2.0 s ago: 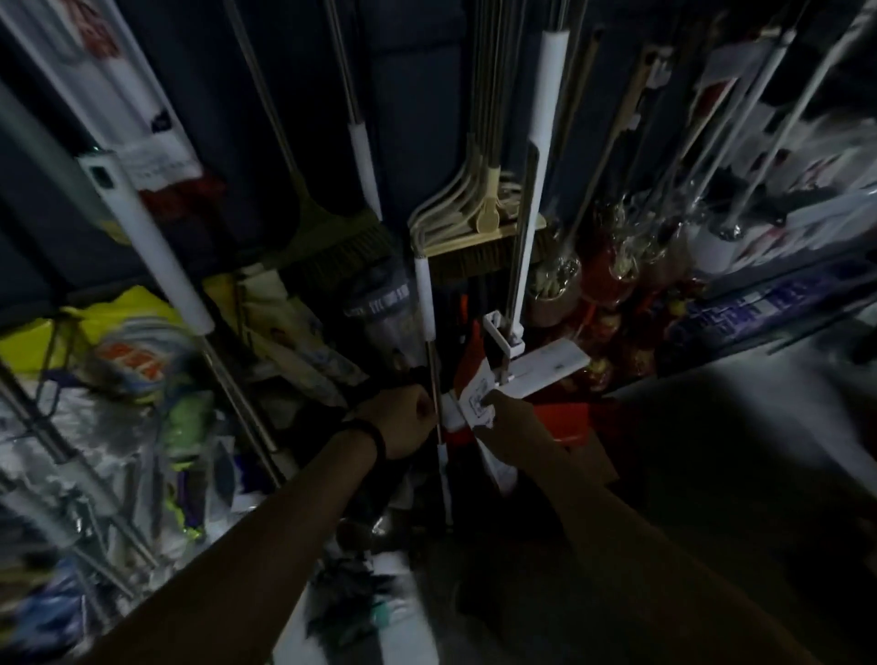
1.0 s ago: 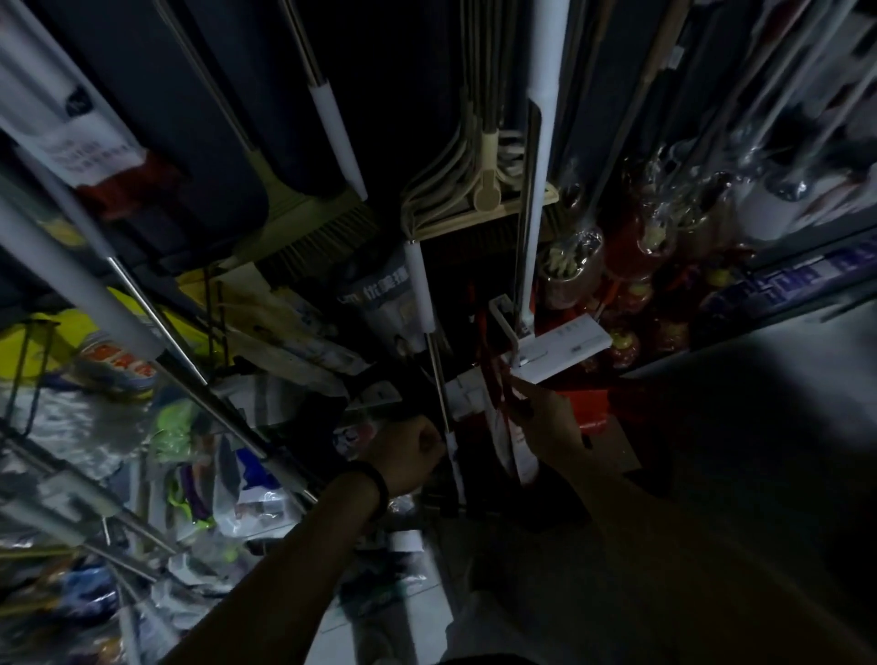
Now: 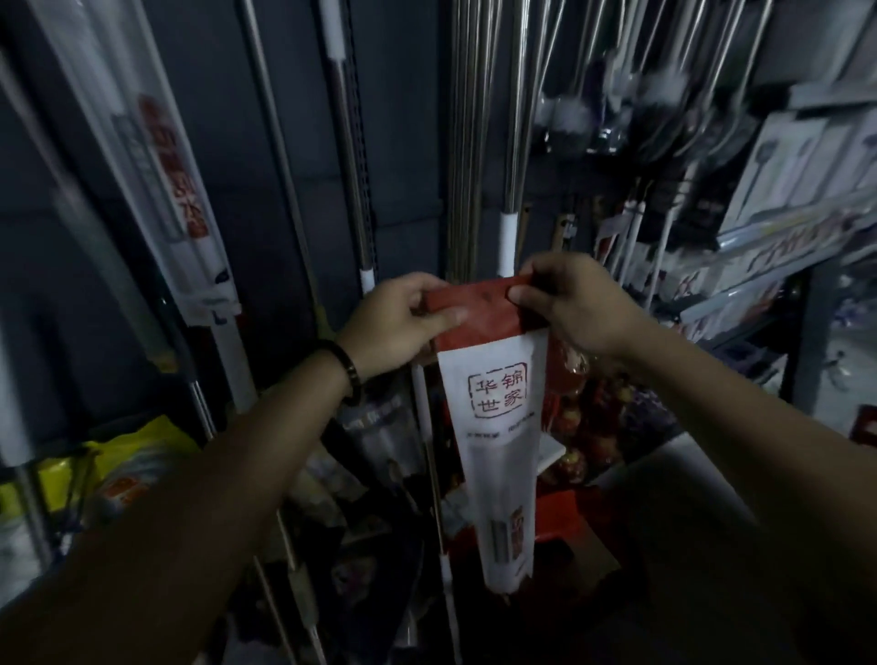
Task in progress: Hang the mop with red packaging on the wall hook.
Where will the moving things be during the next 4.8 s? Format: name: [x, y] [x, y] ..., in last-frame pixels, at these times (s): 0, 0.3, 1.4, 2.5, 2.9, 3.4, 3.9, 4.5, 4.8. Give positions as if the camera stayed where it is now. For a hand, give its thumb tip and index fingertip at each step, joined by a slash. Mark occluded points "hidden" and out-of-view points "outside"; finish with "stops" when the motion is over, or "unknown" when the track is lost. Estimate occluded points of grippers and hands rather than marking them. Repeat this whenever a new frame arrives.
mop in red and white packaging: [499, 446] [445, 415] outside outside outside [248, 308] stops
left hand: [464, 312]/[455, 296] [400, 190]/[401, 201] outside outside outside outside [391, 302]/[390, 304] [449, 444]/[448, 450] [455, 451]/[451, 457]
right hand: [514, 290]/[520, 302] [445, 183]/[450, 198] outside outside outside outside [428, 286]/[426, 292] [477, 457]/[490, 453] [475, 462]/[478, 465]

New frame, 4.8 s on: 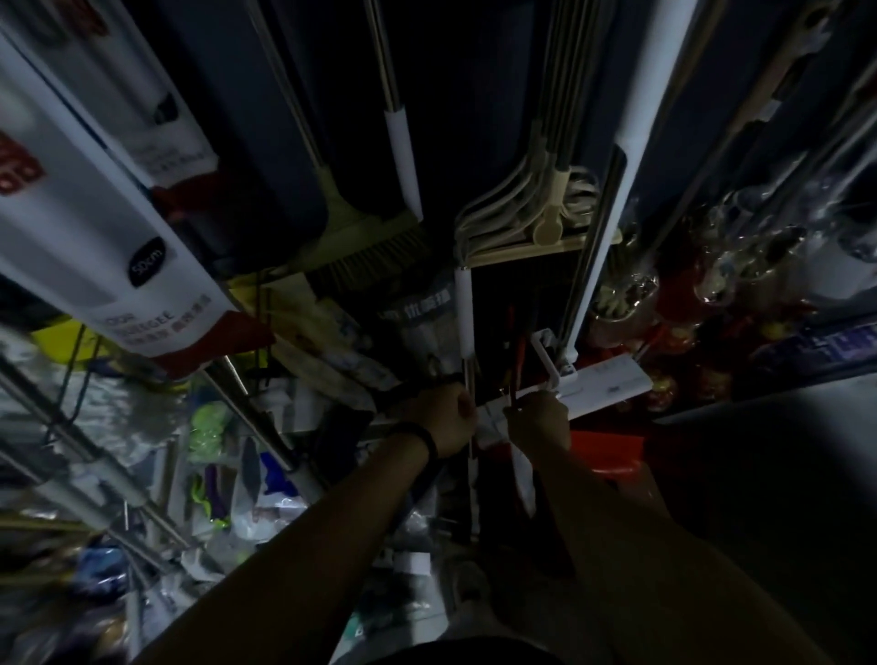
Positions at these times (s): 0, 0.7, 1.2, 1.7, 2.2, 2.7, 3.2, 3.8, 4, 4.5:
mop in red and white packaging: [521, 446] [518, 445] [467, 517] outside hidden hidden hidden hidden hidden hidden
left hand: [477, 410]/[471, 414] [467, 405]/[464, 412] [453, 368]/[447, 305] [259, 317]/[252, 296] unknown
right hand: [511, 411]/[516, 413] [535, 401]/[535, 409] [520, 372]/[517, 394] [409, 291]/[406, 348] unknown

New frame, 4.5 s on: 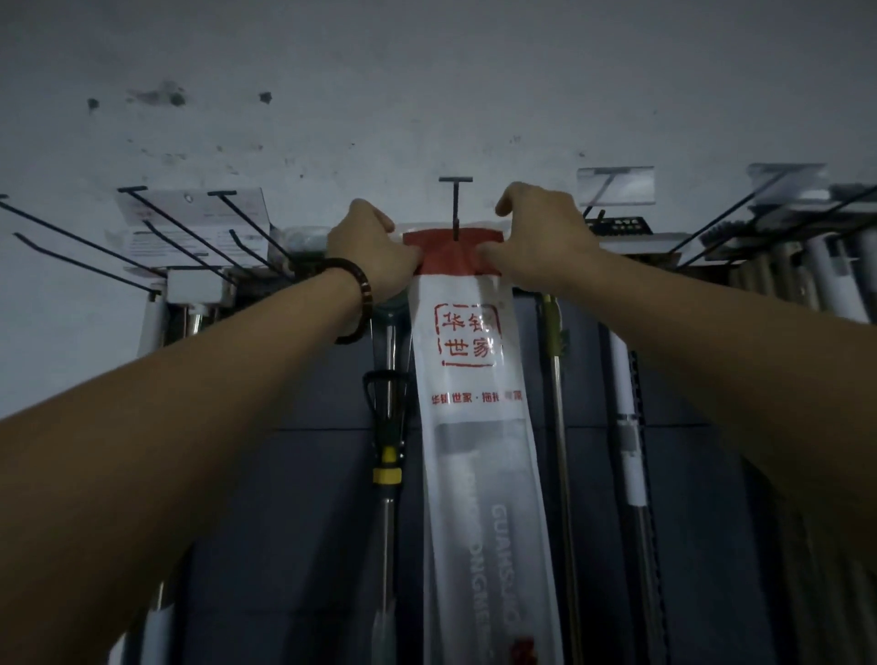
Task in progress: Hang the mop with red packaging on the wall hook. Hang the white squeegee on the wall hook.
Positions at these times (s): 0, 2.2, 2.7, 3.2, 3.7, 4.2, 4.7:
mop in red and white packaging: [482, 494] outside stops
left hand: [422, 245]/[393, 227] outside unknown
right hand: [476, 248]/[500, 215] outside unknown

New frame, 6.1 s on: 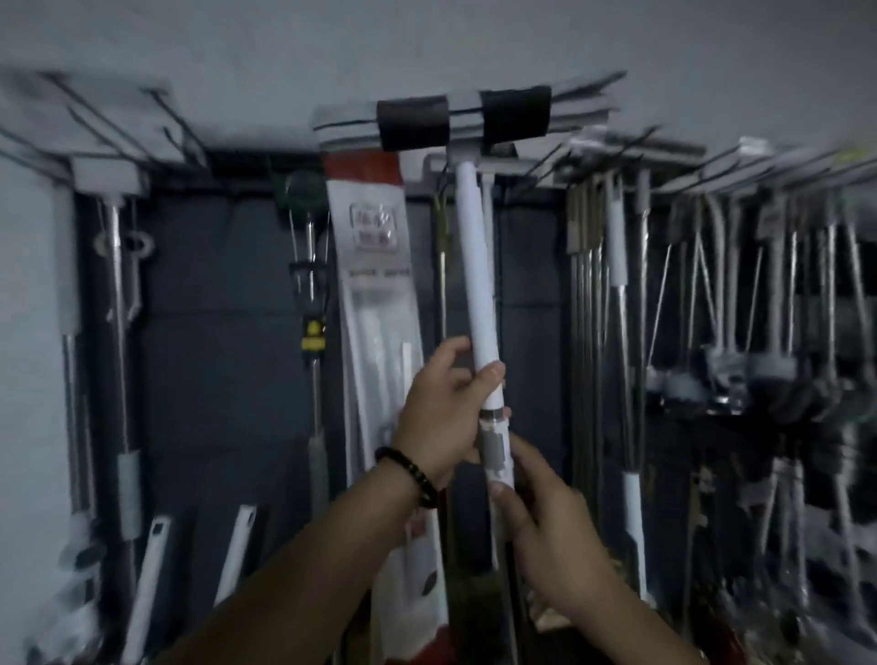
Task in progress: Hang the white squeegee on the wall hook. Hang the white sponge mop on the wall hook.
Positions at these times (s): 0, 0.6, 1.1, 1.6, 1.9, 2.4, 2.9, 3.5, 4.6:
white squeegee: [503, 535] [532, 356] [518, 363] [518, 367] [524, 603] stops
left hand: [500, 363]/[493, 352] [544, 212]/[535, 212] [532, 261]/[525, 256] [516, 297]/[507, 290] [501, 425]/[517, 419] outside outside outside outside
right hand: [496, 474]/[493, 426] [531, 296]/[525, 262] [519, 326]/[513, 305] [518, 350]/[530, 310] [505, 433]/[501, 412] outside outside outside outside

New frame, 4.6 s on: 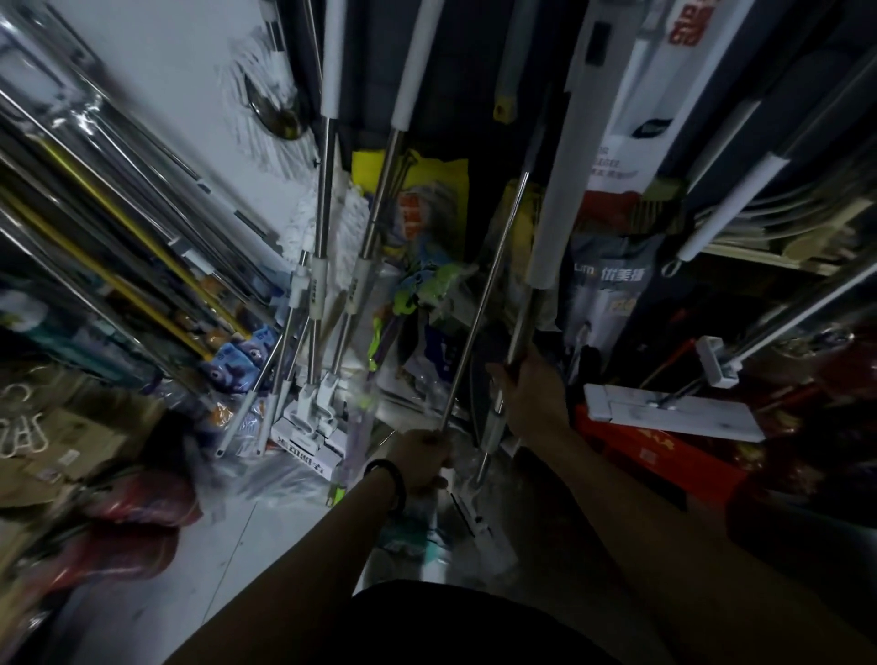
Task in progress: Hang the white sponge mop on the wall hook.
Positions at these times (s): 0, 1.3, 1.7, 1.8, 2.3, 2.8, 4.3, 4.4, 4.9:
white sponge mop: [510, 377] hidden [746, 507] [749, 508] [763, 513] [594, 505] outside outside outside
left hand: [450, 441]/[451, 457] [560, 499]/[563, 498] [611, 512]/[639, 525] unknown

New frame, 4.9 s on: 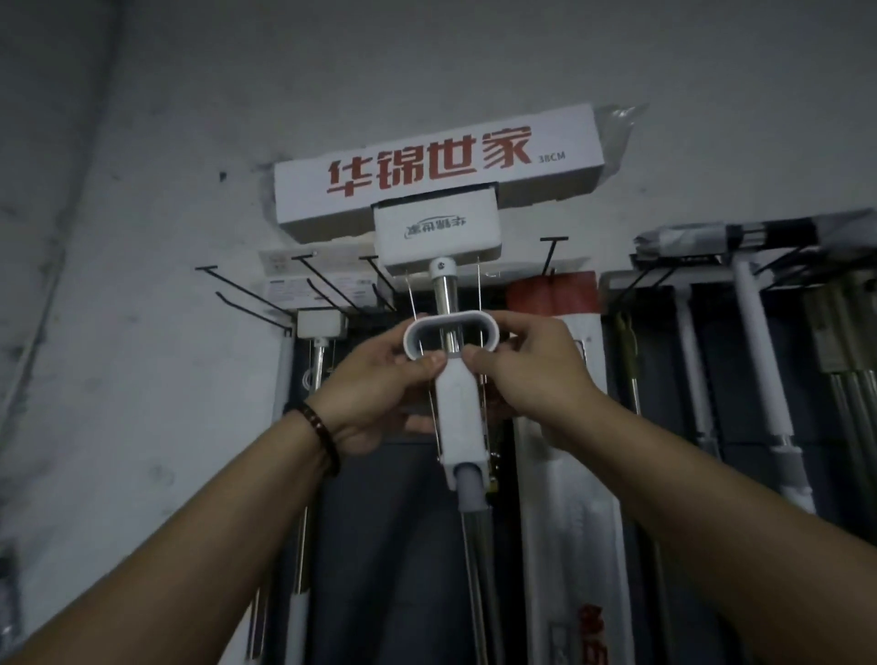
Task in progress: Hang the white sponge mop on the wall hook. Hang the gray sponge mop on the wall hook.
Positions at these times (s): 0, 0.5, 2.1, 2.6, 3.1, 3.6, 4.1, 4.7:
white sponge mop: [476, 535] [469, 510] outside stops
left hand: [447, 357]/[458, 334] [466, 371]/[474, 358] unknown
right hand: [464, 348]/[461, 320] [476, 363]/[477, 348] outside unknown

